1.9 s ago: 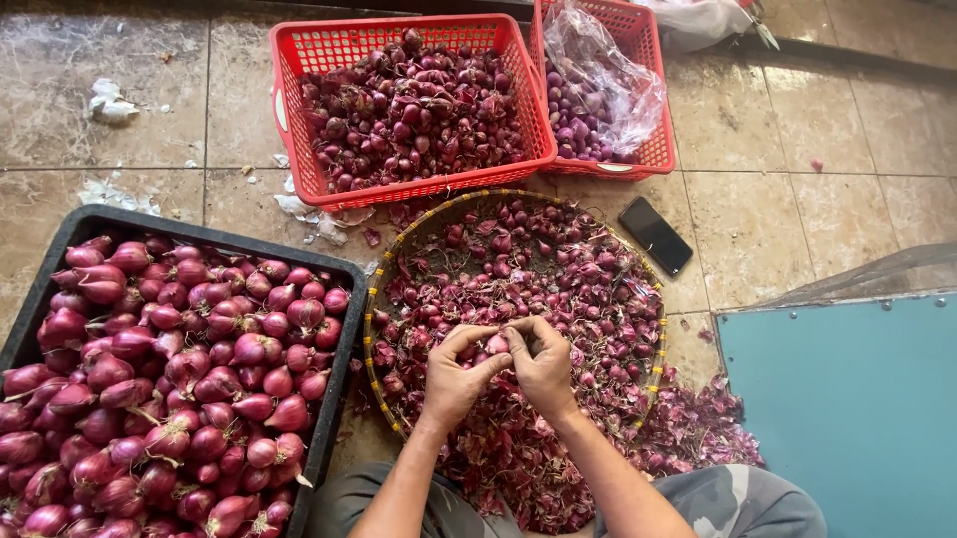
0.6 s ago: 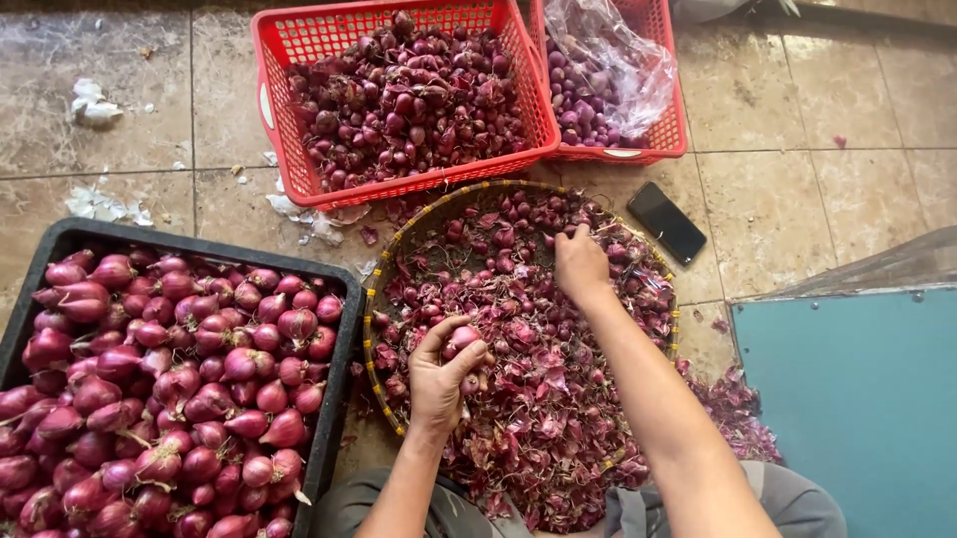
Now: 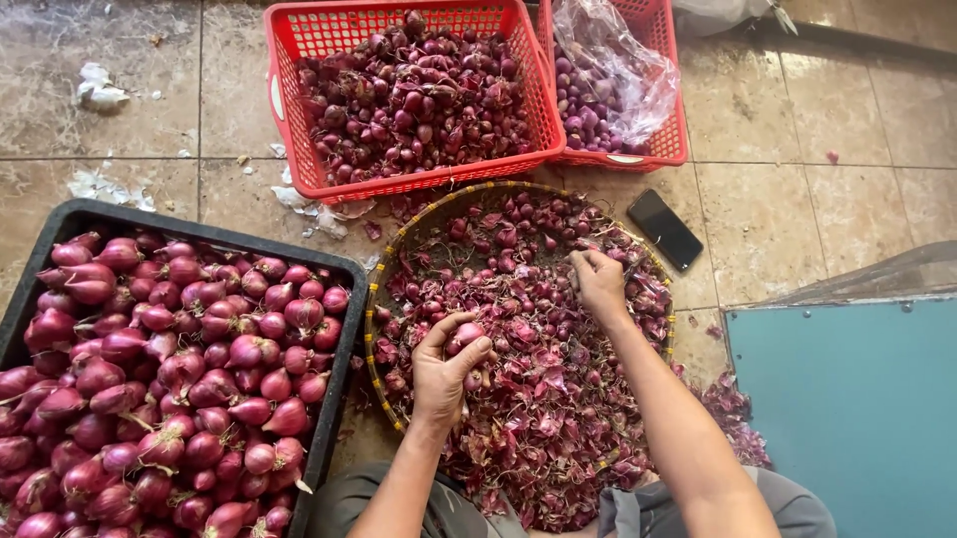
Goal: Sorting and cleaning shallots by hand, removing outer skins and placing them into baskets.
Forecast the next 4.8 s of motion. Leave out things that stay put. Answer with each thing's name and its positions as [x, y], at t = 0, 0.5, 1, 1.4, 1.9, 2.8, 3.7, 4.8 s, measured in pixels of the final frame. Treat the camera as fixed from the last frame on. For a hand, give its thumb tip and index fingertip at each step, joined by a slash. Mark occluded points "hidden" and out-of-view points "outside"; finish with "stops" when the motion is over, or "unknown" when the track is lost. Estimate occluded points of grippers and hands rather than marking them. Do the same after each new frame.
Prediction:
handful of red shallots: [468, 338] [465, 335] [477, 343] [484, 354] [483, 372] [464, 409] outside hidden
left hand: [484, 340]/[469, 314] [483, 335]/[469, 311] [497, 345]/[482, 319] [501, 353]/[493, 333] [480, 337]/[489, 327] [467, 400]/[468, 377] outside outside
right hand: [576, 254]/[568, 259] [504, 246]/[508, 226] [537, 293]/[537, 302] [509, 326]/[508, 334] [495, 355]/[493, 333] [524, 376]/[494, 367] [573, 429]/[568, 396] [215, 523]/[166, 518]

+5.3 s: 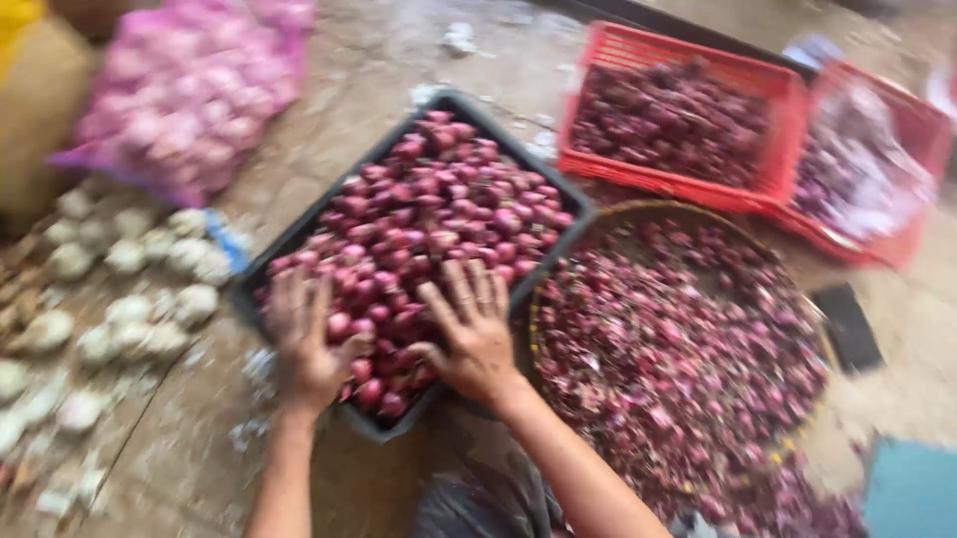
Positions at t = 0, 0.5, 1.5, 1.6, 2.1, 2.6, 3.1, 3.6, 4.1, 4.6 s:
small bunch of red shallots: hidden hidden hidden hidden [669, 322] [645, 334] [650, 333] [681, 338] [689, 349] [660, 320]
thin white and red plastic strip: hidden hidden hidden hidden hidden hidden [776, 344] [753, 324] stops
right hand: [408, 352]/[422, 289] [706, 343]/[737, 323] [725, 337]/[718, 336] [738, 333]/[730, 340] [680, 321]/[667, 313] [742, 329]/[739, 355] [725, 334]/[722, 331] [694, 335]/[687, 325] [701, 340]/[686, 341] [689, 346]/[690, 348]

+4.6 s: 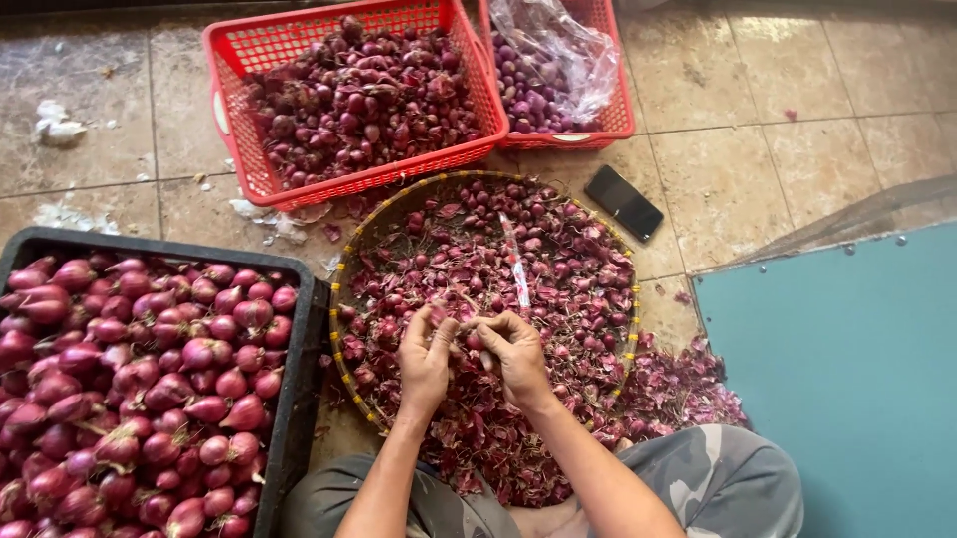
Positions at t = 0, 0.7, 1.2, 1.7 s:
small bunch of red shallots: [437, 323] [447, 334] [437, 334] [483, 340]
left hand: [453, 319]/[450, 307] [462, 324]/[461, 323] [454, 319]/[450, 319] [501, 343]/[502, 315]
right hand: [482, 324]/[483, 326] [570, 287]/[567, 272] [542, 276]/[555, 268] [514, 318]/[496, 328]

